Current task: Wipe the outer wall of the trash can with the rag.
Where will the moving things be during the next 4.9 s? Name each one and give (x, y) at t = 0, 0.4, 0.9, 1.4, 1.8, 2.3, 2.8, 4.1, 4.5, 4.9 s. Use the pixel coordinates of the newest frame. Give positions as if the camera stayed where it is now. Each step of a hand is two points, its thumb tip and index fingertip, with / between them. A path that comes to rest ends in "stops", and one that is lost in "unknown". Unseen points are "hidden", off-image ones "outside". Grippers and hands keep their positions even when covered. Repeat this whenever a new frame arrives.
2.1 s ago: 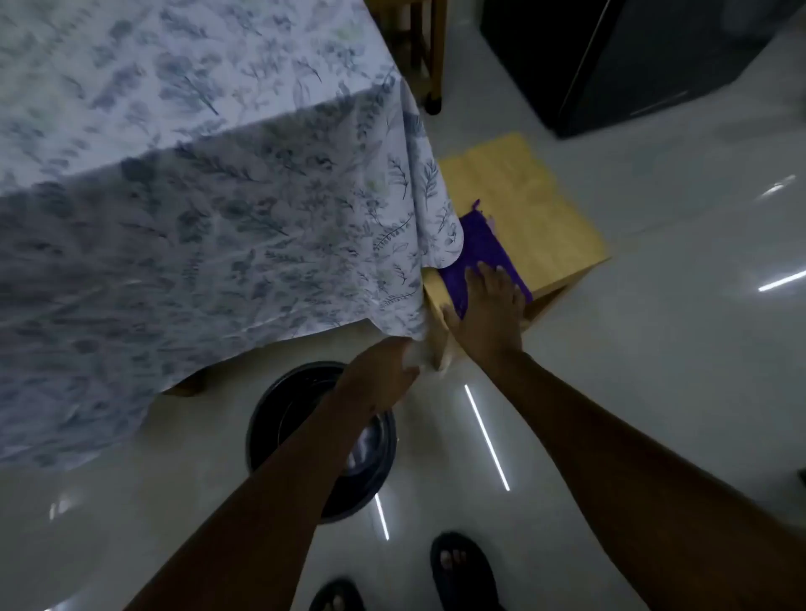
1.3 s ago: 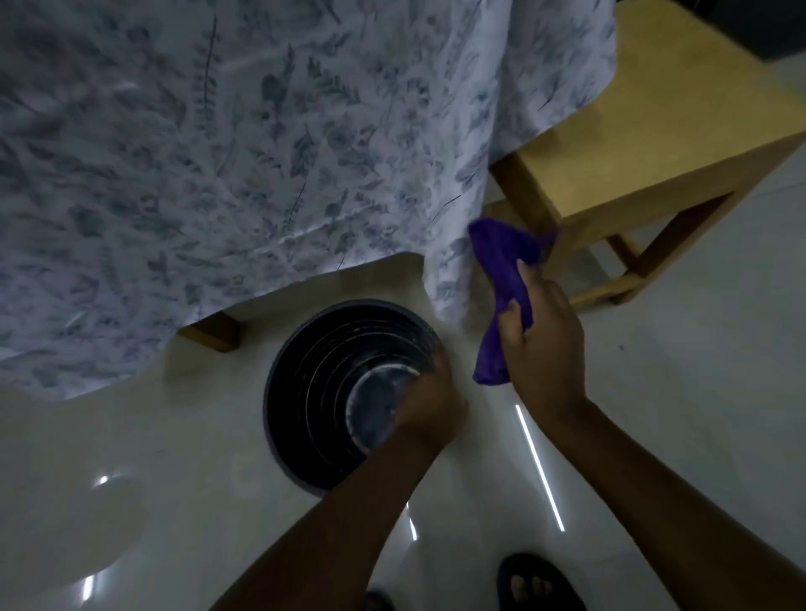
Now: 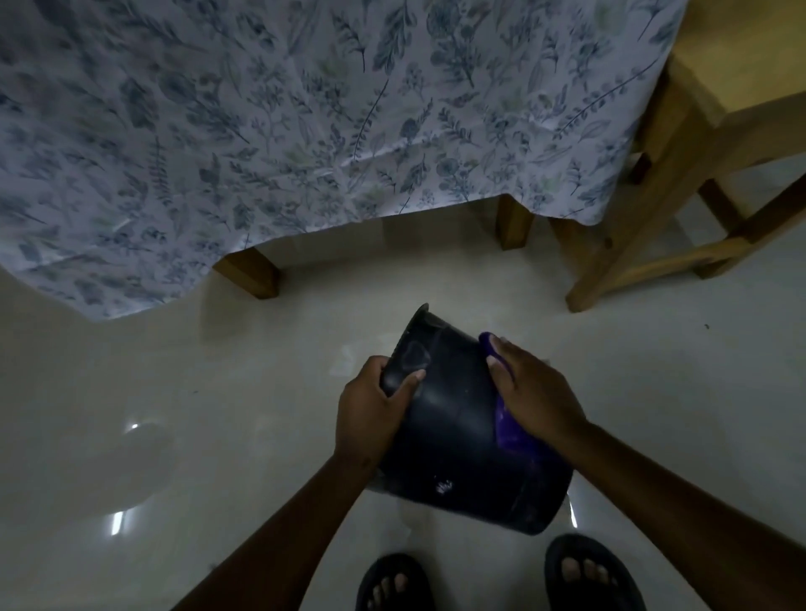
purple rag: (506, 409) (511, 421) (511, 414) (499, 409) (521, 393) (549, 386) (517, 391) (510, 403) (492, 390) (504, 433)
black plastic trash can: (463, 428) (465, 436) (467, 442) (467, 439) (472, 405) (485, 384) (472, 410) (459, 414) (454, 414) (459, 418)
left hand: (420, 370)/(401, 371) (411, 383)/(392, 381) (423, 361)/(406, 365) (437, 340)/(422, 351) (429, 353)/(422, 354) (445, 317)/(432, 336) (440, 321)/(434, 342) (428, 316)/(421, 327) (426, 325)/(422, 331) (427, 333)/(413, 358)
right hand: (492, 364)/(496, 338) (499, 360)/(493, 359) (493, 346)/(496, 332) (483, 365)/(486, 334) (503, 370)/(508, 331) (508, 378)/(515, 337) (488, 372)/(486, 336) (480, 389)/(479, 352) (478, 348)/(479, 320) (466, 449)/(454, 401)

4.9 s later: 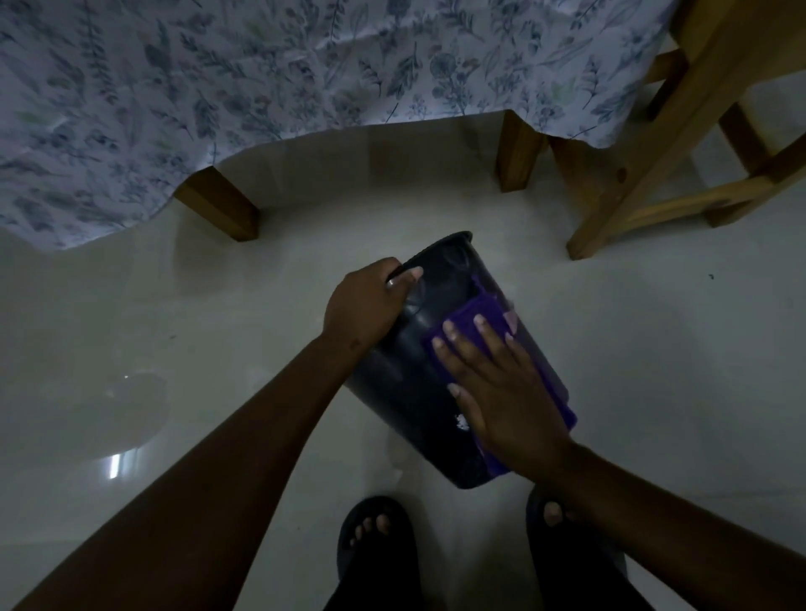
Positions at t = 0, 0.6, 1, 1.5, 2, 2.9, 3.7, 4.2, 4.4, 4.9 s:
purple rag: (495, 372) (509, 340) (511, 366) (499, 363) (490, 358) (497, 318) (477, 375) (476, 369) (484, 328) (497, 311)
black plastic trash can: (447, 359) (450, 351) (443, 358) (436, 360) (441, 353) (443, 336) (440, 353) (446, 346) (448, 347) (454, 336)
left hand: (415, 266)/(399, 295) (437, 270)/(425, 265) (419, 269)/(405, 277) (413, 266)/(400, 277) (418, 245)/(408, 257) (399, 253)/(401, 269) (389, 279)/(379, 306) (407, 260)/(398, 289) (412, 251)/(402, 280) (411, 260)/(412, 281)
right hand: (452, 390)/(442, 340) (478, 325)/(476, 283) (460, 358)/(474, 310) (449, 350)/(461, 302) (438, 361)/(448, 308) (451, 321)/(456, 275) (437, 392)/(428, 344) (436, 400)/(414, 357) (468, 307)/(472, 267) (469, 310)/(461, 269)

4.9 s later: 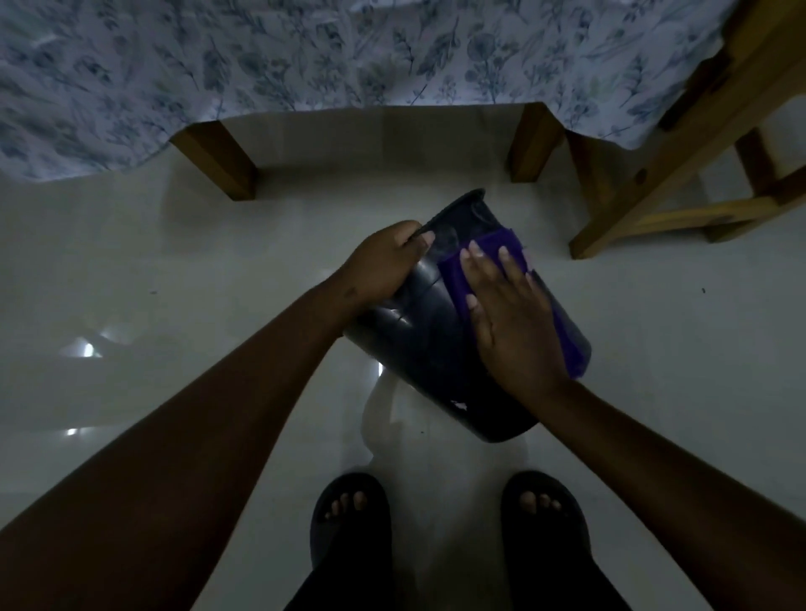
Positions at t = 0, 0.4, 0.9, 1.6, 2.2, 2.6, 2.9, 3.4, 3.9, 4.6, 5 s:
purple rag: (506, 300) (496, 344) (504, 351) (537, 319) (504, 299) (532, 296) (513, 346) (537, 316) (538, 309) (545, 293) (522, 280)
black plastic trash can: (460, 321) (459, 344) (459, 354) (471, 333) (462, 349) (468, 327) (462, 335) (466, 326) (472, 322) (484, 310) (465, 348)
left hand: (425, 238)/(423, 261) (419, 256)/(403, 292) (462, 231)/(445, 264) (442, 258)/(439, 260) (426, 247)/(410, 280) (431, 239)/(424, 268) (449, 227)/(438, 254) (428, 255)/(419, 269) (436, 235)/(424, 263) (463, 207)/(454, 234) (455, 227)/(434, 262)
right hand: (479, 296)/(475, 254) (457, 358)/(444, 313) (466, 359)/(457, 313) (512, 295)/(518, 255) (501, 283)/(509, 251) (505, 265)/(513, 231) (465, 363)/(465, 313) (488, 311)/(495, 269) (498, 292)/(505, 251) (489, 289)/(500, 243) (511, 282)/(520, 255)

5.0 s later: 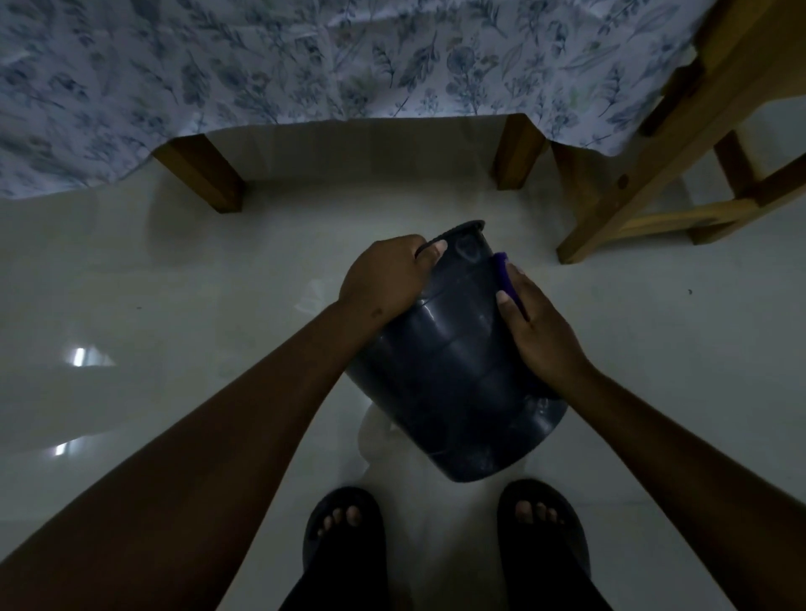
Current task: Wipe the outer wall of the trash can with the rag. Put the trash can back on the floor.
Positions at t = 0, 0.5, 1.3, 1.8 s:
purple rag: (509, 287) (517, 310) (591, 251) outside
black plastic trash can: (453, 358) (451, 358) (389, 249) (403, 238)
left hand: (440, 236)/(419, 272) (416, 254)/(397, 295) (404, 365)/(405, 350) (563, 289)/(537, 266)
right hand: (498, 289)/(506, 261) (515, 288)/(514, 260) (632, 200)/(629, 169) outside

